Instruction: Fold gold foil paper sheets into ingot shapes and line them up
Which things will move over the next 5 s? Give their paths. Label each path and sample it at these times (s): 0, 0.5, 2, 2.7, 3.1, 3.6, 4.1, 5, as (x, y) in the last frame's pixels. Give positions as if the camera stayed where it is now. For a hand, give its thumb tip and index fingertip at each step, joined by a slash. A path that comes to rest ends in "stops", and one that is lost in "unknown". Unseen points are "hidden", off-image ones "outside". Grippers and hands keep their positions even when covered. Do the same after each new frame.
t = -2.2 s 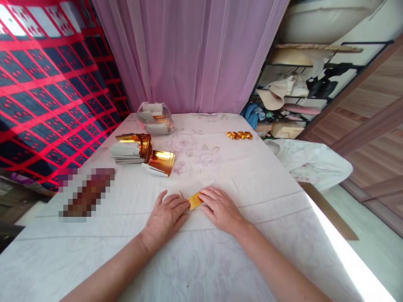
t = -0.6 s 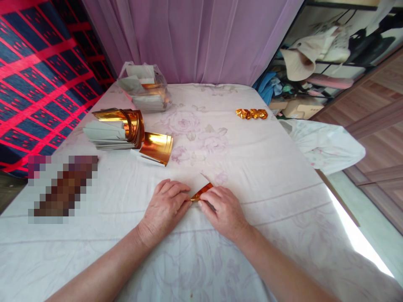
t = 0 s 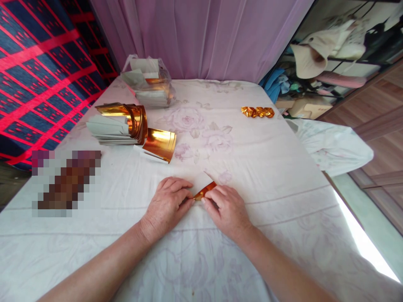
left hand: (192, 198)/(192, 200) (193, 199)/(192, 200) (192, 197)/(190, 200) (192, 200)/(196, 196) (194, 204)/(201, 197) stops

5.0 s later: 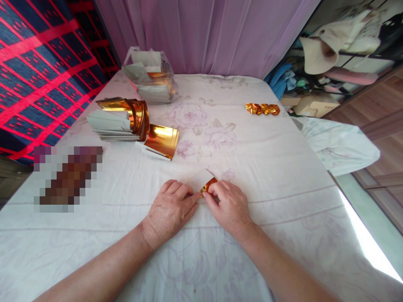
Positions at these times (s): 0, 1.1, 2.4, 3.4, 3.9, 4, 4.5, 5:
left hand: (196, 203)/(202, 195) (197, 202)/(201, 195) (193, 203)/(198, 198) (193, 202)/(197, 201) (192, 203)/(195, 201) (192, 203)/(196, 201) (194, 206)/(201, 197) (195, 206)/(202, 198)
right hand: (207, 191)/(211, 197) (214, 194)/(212, 197) (208, 193)/(206, 195) (205, 193)/(205, 196) (215, 195)/(207, 196) (217, 196)/(207, 197) (214, 195)/(207, 197) (209, 193)/(207, 197)

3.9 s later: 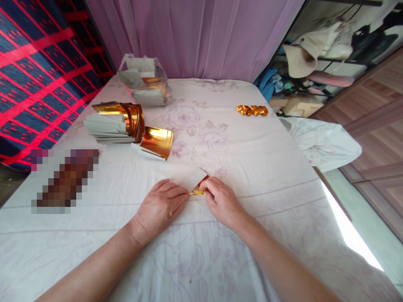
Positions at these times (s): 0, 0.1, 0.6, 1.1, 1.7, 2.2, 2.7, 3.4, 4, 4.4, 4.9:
partly folded gold foil paper sheet: (196, 185) (196, 185) (197, 186) (196, 186) (196, 185) (196, 185) (200, 184) (194, 176) (194, 179) (193, 183) (193, 185)
left hand: (186, 201)/(190, 199) (187, 200)/(190, 199) (189, 203)/(195, 194) (190, 203)/(196, 195) (188, 201)/(192, 198) (187, 200)/(188, 198) (199, 215)/(202, 202) (195, 207)/(195, 184) (192, 207)/(192, 185) (188, 203)/(189, 189) (189, 195)/(189, 189)
right hand: (209, 192)/(201, 194) (210, 193)/(201, 194) (208, 192)/(201, 194) (203, 191)/(201, 194) (210, 193)/(201, 194) (212, 192)/(205, 191) (222, 183)/(217, 183) (214, 189)/(206, 185) (208, 191)/(200, 182) (205, 194)/(199, 189) (200, 198)/(198, 190)

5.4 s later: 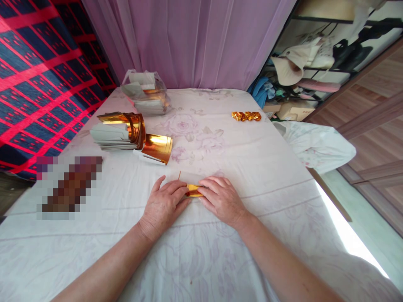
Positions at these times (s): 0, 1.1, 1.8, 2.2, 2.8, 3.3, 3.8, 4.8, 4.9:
left hand: (188, 196)/(190, 191) (186, 209)/(191, 198) (190, 212)/(192, 198) (189, 216)/(193, 201) (193, 216)/(195, 197) stops
right hand: (200, 195)/(196, 191) (196, 199)/(196, 199) (201, 195)/(201, 198) (202, 194)/(202, 198) stops

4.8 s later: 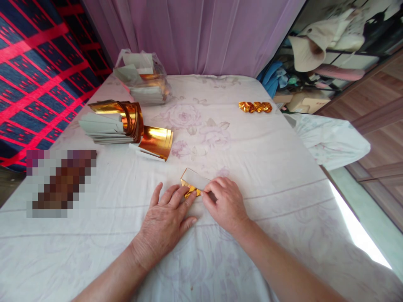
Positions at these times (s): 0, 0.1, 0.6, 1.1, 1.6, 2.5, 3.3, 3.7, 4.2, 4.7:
left hand: (194, 213)/(197, 193) (194, 213)/(197, 193) (194, 213)/(196, 193) (194, 212)/(197, 193) (193, 212)/(196, 194) (195, 213)/(196, 193) (195, 213)/(197, 193) (192, 215)/(195, 195) (189, 215)/(193, 199) (185, 218)/(192, 198)
right hand: (205, 191)/(206, 195) (205, 191)/(206, 195) (205, 191)/(204, 193) (203, 191)/(203, 189) (201, 191)/(203, 190) (205, 191)/(203, 191) (208, 193)/(201, 194) (203, 201)/(198, 202) (200, 202)/(195, 201) (199, 204)/(191, 196)

